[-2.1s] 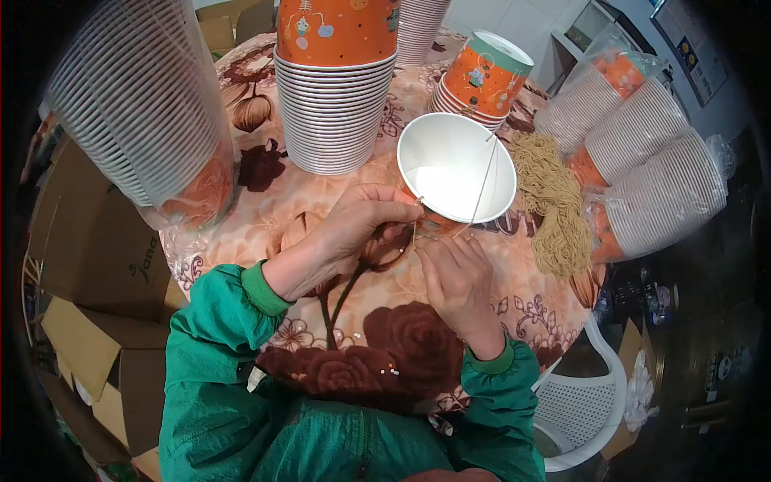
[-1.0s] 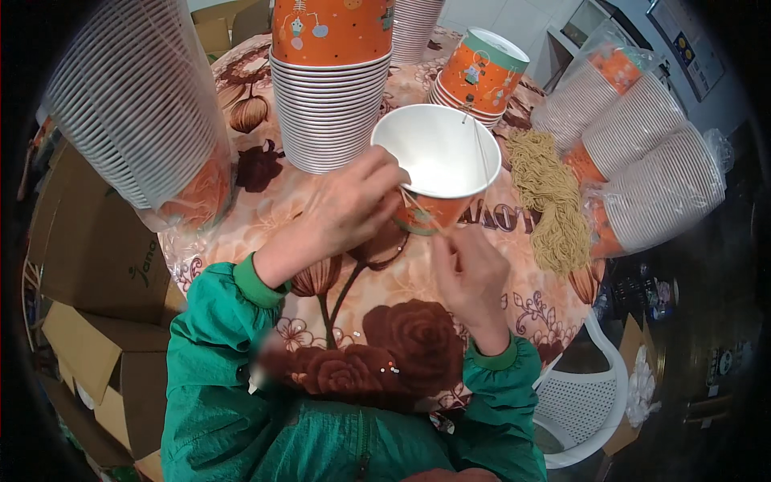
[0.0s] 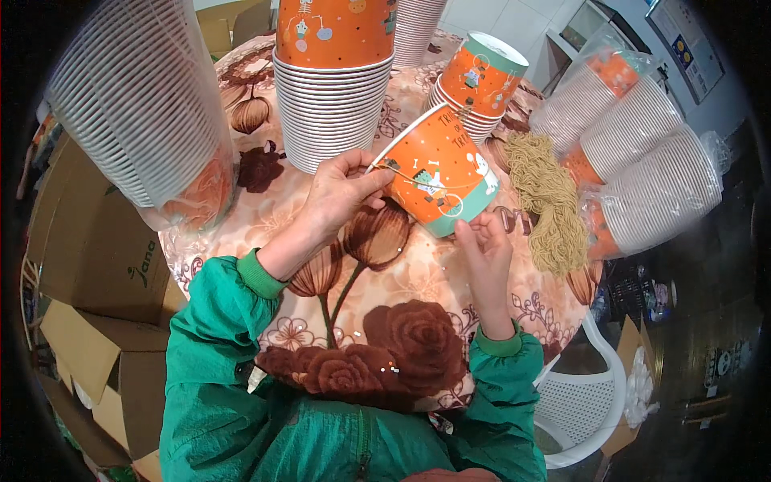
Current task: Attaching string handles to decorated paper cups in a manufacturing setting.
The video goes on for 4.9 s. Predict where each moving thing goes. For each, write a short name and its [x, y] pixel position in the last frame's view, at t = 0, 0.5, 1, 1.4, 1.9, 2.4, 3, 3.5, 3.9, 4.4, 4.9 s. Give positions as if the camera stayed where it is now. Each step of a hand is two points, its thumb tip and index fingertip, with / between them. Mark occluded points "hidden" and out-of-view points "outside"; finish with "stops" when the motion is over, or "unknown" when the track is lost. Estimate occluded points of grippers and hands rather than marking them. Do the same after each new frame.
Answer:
orange Halloween paper cup: [436, 169] [447, 183] [434, 161] [435, 166] [443, 175] [430, 165] [442, 173] [433, 171] [438, 170] [447, 181] [434, 163]
left hand: [389, 172]/[388, 168] [395, 197]/[391, 192] [389, 174]/[391, 173] [395, 175]/[395, 175] [394, 201]/[398, 185] [388, 178]/[392, 169] [394, 190]/[402, 182] [389, 176]/[394, 167] [395, 182]/[401, 168] [397, 206]/[401, 195] [390, 182]/[398, 171]
right hand: [461, 221]/[464, 222] [503, 212]/[497, 214] [460, 222]/[471, 205] [463, 222]/[468, 213] [483, 213]/[487, 207] [455, 227]/[463, 209] [477, 216]/[481, 208] [459, 222]/[473, 205] [470, 220]/[479, 213] [497, 212]/[497, 205] [472, 222]/[484, 200]

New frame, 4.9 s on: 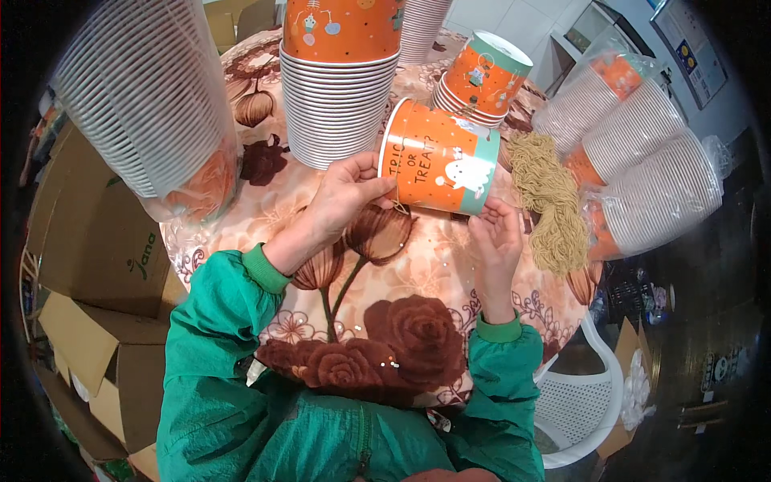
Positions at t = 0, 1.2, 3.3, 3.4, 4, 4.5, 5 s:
orange Halloween paper cup: [438, 159] [449, 170] [458, 160] [465, 163] [445, 201] [448, 169] [441, 174]
left hand: [395, 177]/[403, 166] [405, 197]/[415, 183] [396, 193]/[415, 186] [391, 189]/[414, 183] [380, 167]/[401, 174] [376, 155]/[382, 149] [388, 183]/[394, 167]
right hand: [475, 219]/[487, 198] [491, 219]/[500, 207] [489, 213]/[485, 201] [498, 217]/[494, 195] [505, 207]/[496, 189] [506, 211]/[497, 194] [510, 202]/[506, 189]

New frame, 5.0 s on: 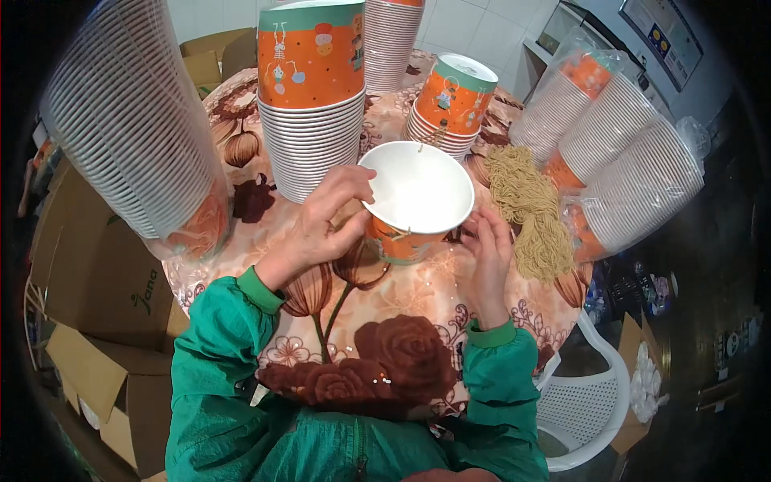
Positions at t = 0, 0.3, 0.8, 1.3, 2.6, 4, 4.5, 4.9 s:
orange Halloween paper cup: [414, 200] [433, 191] [466, 160] [451, 149] [443, 131] [469, 105] [460, 113] [442, 148]
left hand: [364, 214]/[367, 199] [384, 201]/[392, 186] [412, 170]/[422, 160] [450, 179]/[443, 163] [393, 116]/[411, 110] [431, 137]/[442, 128] [406, 138]/[427, 134] [395, 140]/[418, 133]
right hand: [486, 218]/[482, 206] [490, 204]/[488, 191] [511, 174]/[521, 157] [505, 159]/[507, 149] [476, 176]/[468, 170] [492, 163]/[483, 152] [482, 160]/[471, 150] [503, 160]/[478, 147]

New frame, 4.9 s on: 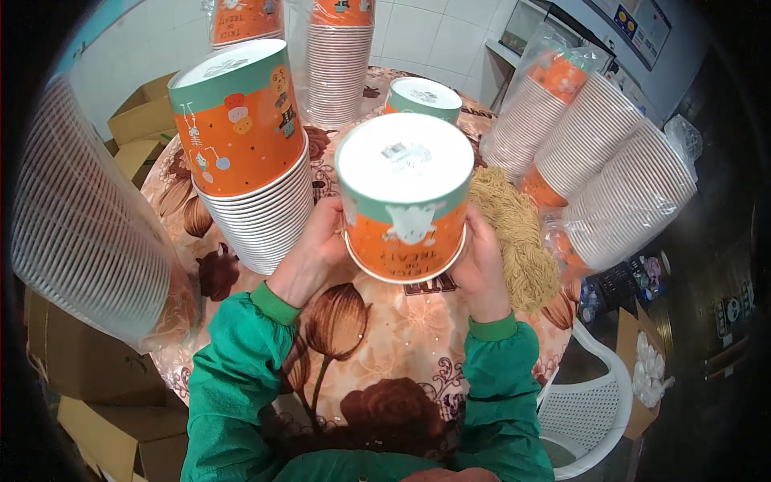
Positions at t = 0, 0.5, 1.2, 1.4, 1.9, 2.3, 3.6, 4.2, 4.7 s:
orange Halloween paper cup: [405, 196] [447, 146] [391, 166] [391, 171] [443, 153] [480, 164] [449, 70] [428, 82] [432, 100]
left hand: [352, 196]/[377, 184] [392, 204]/[418, 236] [336, 170]/[365, 157] [340, 168]/[367, 157] [382, 195]/[425, 231] [390, 156]/[401, 156] [415, 79]/[404, 46] [403, 86]/[391, 60] [411, 105]/[398, 79]
right hand: [474, 200]/[445, 188] [482, 204]/[485, 174] [465, 220]/[449, 247] [456, 213]/[437, 210] [485, 209]/[478, 199] [502, 213]/[502, 209] [491, 97]/[477, 94] [469, 103]/[456, 103] [470, 120]/[459, 119]

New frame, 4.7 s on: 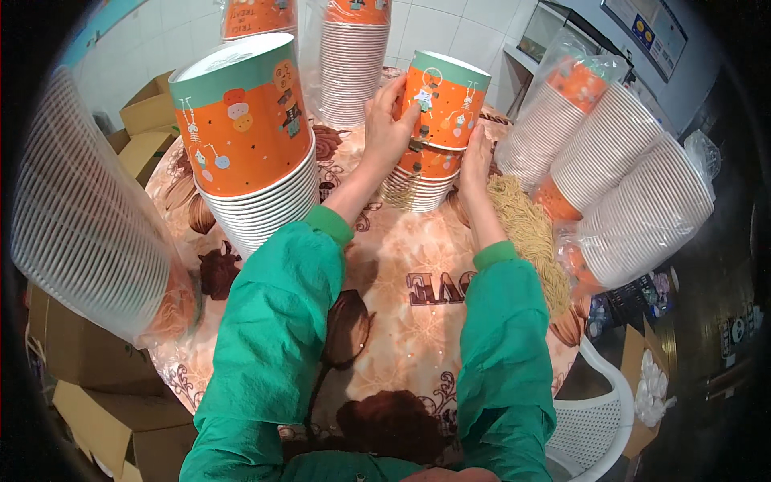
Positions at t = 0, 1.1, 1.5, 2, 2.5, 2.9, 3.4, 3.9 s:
orange Halloween paper cup: [443, 101] [435, 122] [430, 124] [430, 125] [425, 136] stops
left hand: [421, 106]/[409, 79] [415, 142]/[395, 105] [414, 144]/[392, 109] [413, 149]/[391, 115] [400, 160]/[371, 138] [398, 220]/[393, 191] [171, 85]/[154, 50] [195, 88]/[191, 73]
right hand: [483, 124]/[471, 122] [470, 143]/[465, 133] [470, 145]/[463, 135] [469, 147]/[462, 137] [466, 151]/[464, 145] [455, 200]/[450, 195] [357, 230]/[353, 218] [301, 212]/[312, 161]

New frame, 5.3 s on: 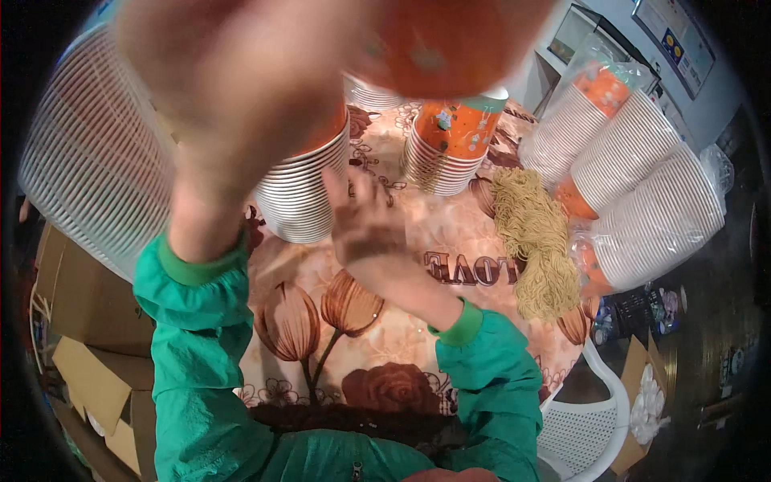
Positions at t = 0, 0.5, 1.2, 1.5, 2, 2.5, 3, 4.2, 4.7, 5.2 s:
orange Halloween paper cup: [440, 36] [429, 211] [428, 219] [431, 230] [440, 212] [450, 222] [464, 222] [468, 214] [447, 223] [435, 250]
left hand: outside [456, 210]/[452, 199] [439, 202]/[430, 191] [441, 198]/[431, 189] [407, 158]/[406, 163] [408, 171]/[410, 172] [424, 165]/[451, 177] [431, 184]/[447, 175] [415, 184]/[429, 183] [408, 202]/[422, 194]
right hand: [362, 236]/[345, 198] [366, 374]/[359, 347] [242, 400]/[234, 379] [377, 383]/[372, 366] [475, 264]/[484, 252] [481, 259]/[476, 252] [493, 271]/[511, 251] [478, 277]/[511, 246] [539, 258]/[536, 231] [487, 227]/[474, 184]

